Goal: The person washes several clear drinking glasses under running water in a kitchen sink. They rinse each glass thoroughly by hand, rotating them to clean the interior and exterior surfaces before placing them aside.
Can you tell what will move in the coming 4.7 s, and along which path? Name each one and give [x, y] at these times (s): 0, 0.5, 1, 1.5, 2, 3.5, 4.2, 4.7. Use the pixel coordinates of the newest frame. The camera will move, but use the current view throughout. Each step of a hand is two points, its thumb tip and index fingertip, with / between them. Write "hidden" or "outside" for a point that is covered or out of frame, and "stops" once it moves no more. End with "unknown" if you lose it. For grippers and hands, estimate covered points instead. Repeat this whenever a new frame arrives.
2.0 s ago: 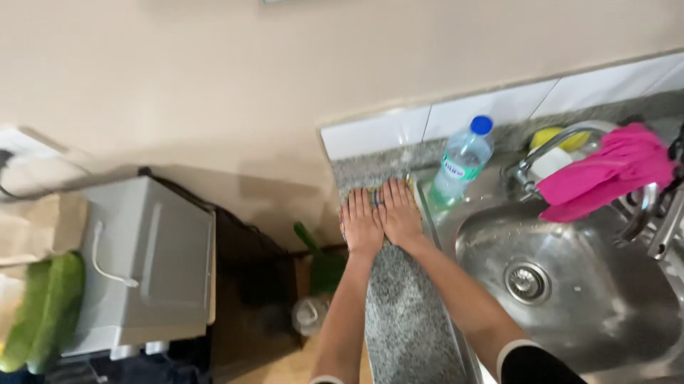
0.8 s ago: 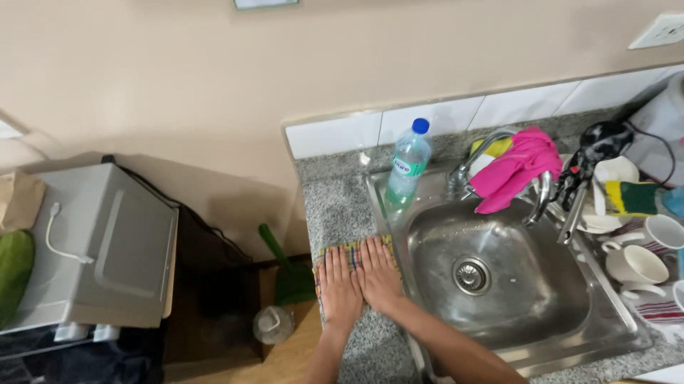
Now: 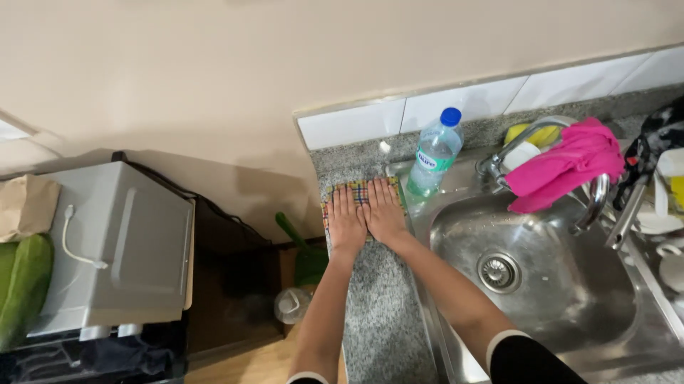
multicolored woven cloth: [361, 196] [379, 287] [427, 317] [542, 296] [537, 289] [444, 245] [487, 250] [497, 246]
left hand: [361, 208]/[349, 189] [381, 312]/[376, 283] [419, 326]/[406, 307] [564, 317]/[553, 307] [569, 270]/[563, 255] [462, 251]/[446, 235] [519, 236]/[496, 232] [491, 234]/[487, 221]
right hand: [364, 204]/[371, 181] [393, 316]/[393, 287] [453, 321]/[444, 315] [546, 271]/[538, 268] [526, 278]/[514, 273] [477, 214]/[475, 194] [481, 204]/[482, 218] [505, 226]/[496, 237]

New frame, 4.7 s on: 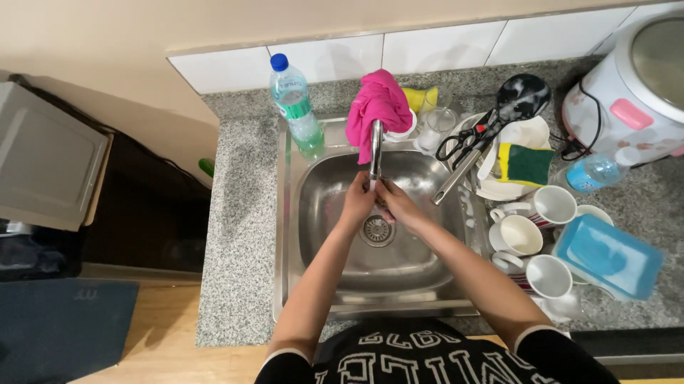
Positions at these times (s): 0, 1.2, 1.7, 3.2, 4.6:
multicolored woven cloth: [376, 201] [373, 206] [379, 210] [353, 189] [337, 137]
left hand: [376, 190]/[377, 178] [385, 200]/[372, 172] [397, 227]/[392, 206] [344, 160]/[348, 169] [380, 184]/[384, 190]
right hand: [377, 180]/[374, 192] [373, 202]/[378, 185] [376, 183]/[381, 193] [344, 208]/[364, 189] [418, 133]/[419, 137]

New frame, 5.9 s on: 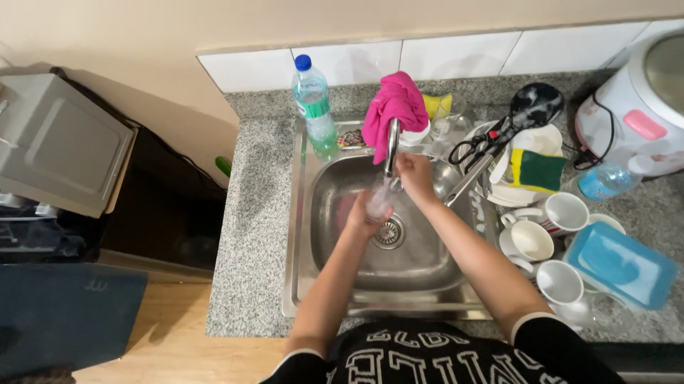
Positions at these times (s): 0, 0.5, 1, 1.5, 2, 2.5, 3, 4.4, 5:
left hand: [369, 187]/[376, 193] [374, 191]/[380, 196] [375, 190]/[380, 196] [376, 189]/[382, 194] [375, 188]/[382, 193] [377, 190]/[383, 195] [366, 189]/[372, 195] [373, 179]/[366, 183] [376, 189]/[375, 190]
right hand: [395, 157]/[392, 167] [391, 141]/[398, 137] [392, 138]/[399, 134] [395, 140]/[401, 134] [397, 140]/[402, 135] [397, 138]/[401, 133] [374, 207]/[378, 200] [370, 207]/[369, 201] [367, 179]/[378, 203]

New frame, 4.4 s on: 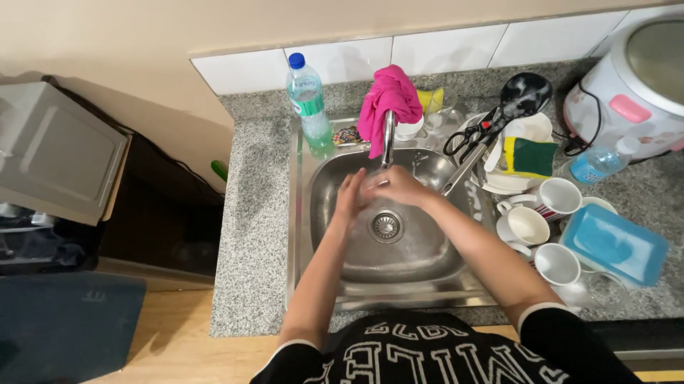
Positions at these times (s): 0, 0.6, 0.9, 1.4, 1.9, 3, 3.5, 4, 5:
left hand: [366, 168]/[360, 173] [370, 178]/[369, 179] [372, 183]/[384, 196] [358, 177]/[374, 188] [388, 168]/[376, 160] [363, 185]/[371, 190] [357, 164]/[373, 172] [356, 161]/[385, 175] [355, 164]/[362, 172]
right hand: [364, 195]/[364, 189] [360, 167]/[372, 191] [382, 160]/[387, 176] [377, 164]/[370, 170] [402, 161]/[382, 175] [363, 174]/[363, 166] [369, 178]/[359, 169] [375, 188]/[378, 184] [364, 190]/[362, 183]

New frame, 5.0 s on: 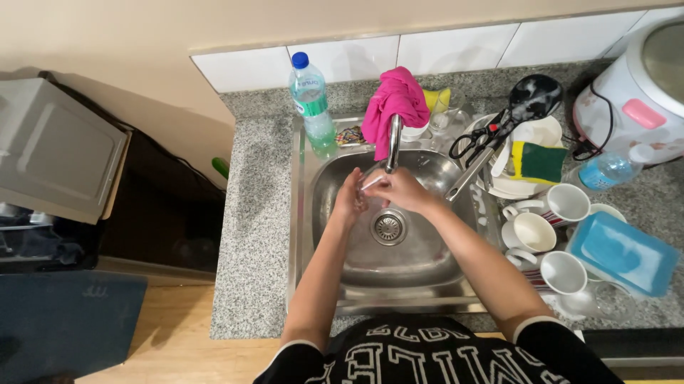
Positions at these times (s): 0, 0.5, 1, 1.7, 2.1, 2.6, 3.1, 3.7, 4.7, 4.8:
left hand: [357, 167]/[364, 175] [347, 163]/[361, 176] [355, 167]/[355, 169] [364, 165]/[360, 165] [360, 170]/[363, 178] [363, 171]/[377, 177] [353, 170]/[372, 195] [358, 174]/[368, 181] [358, 170]/[365, 166] [356, 171]/[369, 182]
right hand: [365, 195]/[364, 187] [375, 198]/[361, 185] [377, 195]/[366, 186] [370, 191]/[370, 173] [369, 195]/[364, 179] [372, 206]/[368, 193] [379, 197]/[371, 187] [375, 196]/[375, 196] [381, 183]/[380, 180] [377, 187]/[374, 183]

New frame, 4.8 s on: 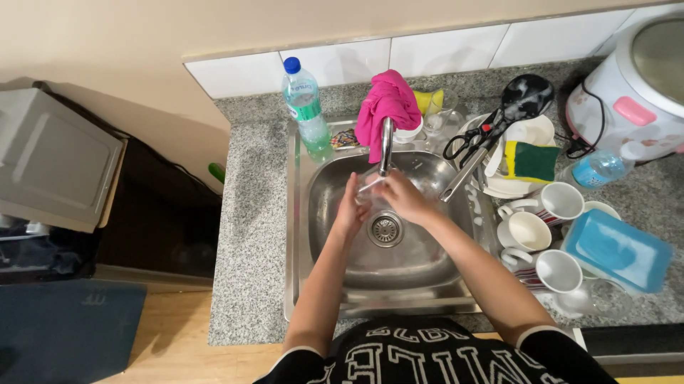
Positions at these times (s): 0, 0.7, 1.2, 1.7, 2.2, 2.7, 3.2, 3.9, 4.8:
clear drinking glass: [371, 188] [372, 194] [371, 190] [379, 209] [384, 190] [377, 193] [381, 193] [381, 191] [374, 192]
left hand: [352, 173]/[365, 183] [350, 171]/[372, 175] [352, 169]/[361, 172] [363, 174]/[388, 182] [380, 176]/[379, 175] [350, 177]/[371, 166] [375, 171]/[369, 163] [366, 177]/[375, 174] [362, 192]/[378, 197]
right hand: [373, 189]/[370, 185] [374, 204]/[373, 199] [369, 196]/[373, 188] [370, 176]/[384, 201] [390, 165]/[380, 171] [387, 161]/[368, 164] [392, 163]/[377, 180] [371, 213]/[384, 184] [361, 182]/[367, 166]

